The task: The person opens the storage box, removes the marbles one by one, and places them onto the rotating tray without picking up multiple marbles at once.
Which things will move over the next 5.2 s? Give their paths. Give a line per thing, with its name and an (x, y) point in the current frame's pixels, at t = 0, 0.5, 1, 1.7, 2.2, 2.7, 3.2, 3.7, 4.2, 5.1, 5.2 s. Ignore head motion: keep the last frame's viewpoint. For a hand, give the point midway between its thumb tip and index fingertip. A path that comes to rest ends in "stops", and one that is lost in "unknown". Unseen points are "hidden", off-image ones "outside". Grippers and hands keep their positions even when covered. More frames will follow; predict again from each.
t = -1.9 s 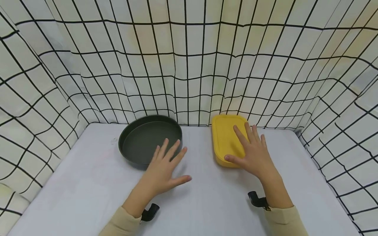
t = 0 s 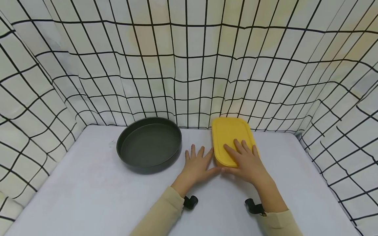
yellow plastic lid: (233, 140) (233, 140) (236, 140) (239, 126) (264, 125) (277, 131) (283, 136) (285, 142) (284, 148) (279, 153) (281, 154)
right hand: (216, 157) (217, 156) (220, 150) (241, 136) (267, 129) (289, 131) (298, 136) (301, 142) (304, 154) (301, 152) (298, 151)

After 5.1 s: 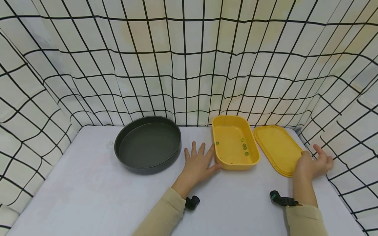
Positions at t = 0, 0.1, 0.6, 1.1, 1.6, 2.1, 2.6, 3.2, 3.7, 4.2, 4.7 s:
right hand: (301, 148) (299, 147) (284, 137) (247, 130) (213, 140) (209, 145) (209, 144) (210, 150) (211, 152) (211, 151) (211, 141)

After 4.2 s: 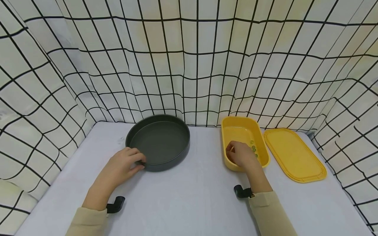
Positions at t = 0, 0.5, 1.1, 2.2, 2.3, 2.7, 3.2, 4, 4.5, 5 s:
right hand: (220, 151) (220, 142) (200, 135) (152, 144) (151, 146) (151, 152) (152, 155) (150, 151) (183, 144) (211, 139)

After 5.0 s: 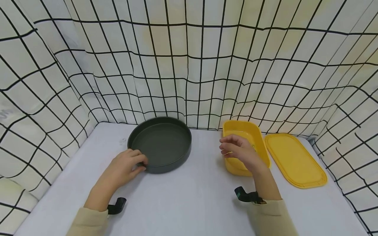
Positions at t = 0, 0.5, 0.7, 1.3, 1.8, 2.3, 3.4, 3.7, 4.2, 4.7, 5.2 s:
green glass marble: hidden hidden hidden hidden hidden hidden hidden hidden hidden (213, 152) (195, 149)
right hand: (213, 142) (224, 146) (226, 148) (225, 155) (226, 162) (225, 162) (226, 161) (226, 155) (221, 148) (203, 147) (186, 144)

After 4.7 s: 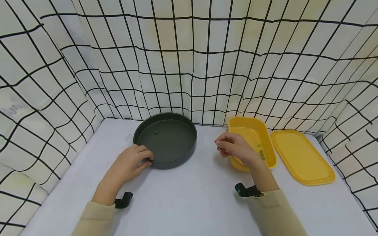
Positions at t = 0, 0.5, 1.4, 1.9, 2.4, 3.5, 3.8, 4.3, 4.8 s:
green glass marble: (219, 149) (200, 146) (180, 139) (167, 138) (165, 141) hidden hidden hidden hidden
right hand: (209, 143) (191, 141) (174, 136) (161, 135) (159, 138) (155, 151) (156, 148) (196, 136) (228, 137)

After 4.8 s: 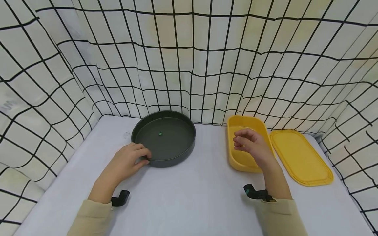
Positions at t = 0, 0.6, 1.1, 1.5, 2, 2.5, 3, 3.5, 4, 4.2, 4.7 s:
right hand: (227, 136) (229, 144) (230, 149) (227, 154) (226, 158) (226, 158) (226, 158) (228, 162) (228, 162) (229, 159) (240, 134)

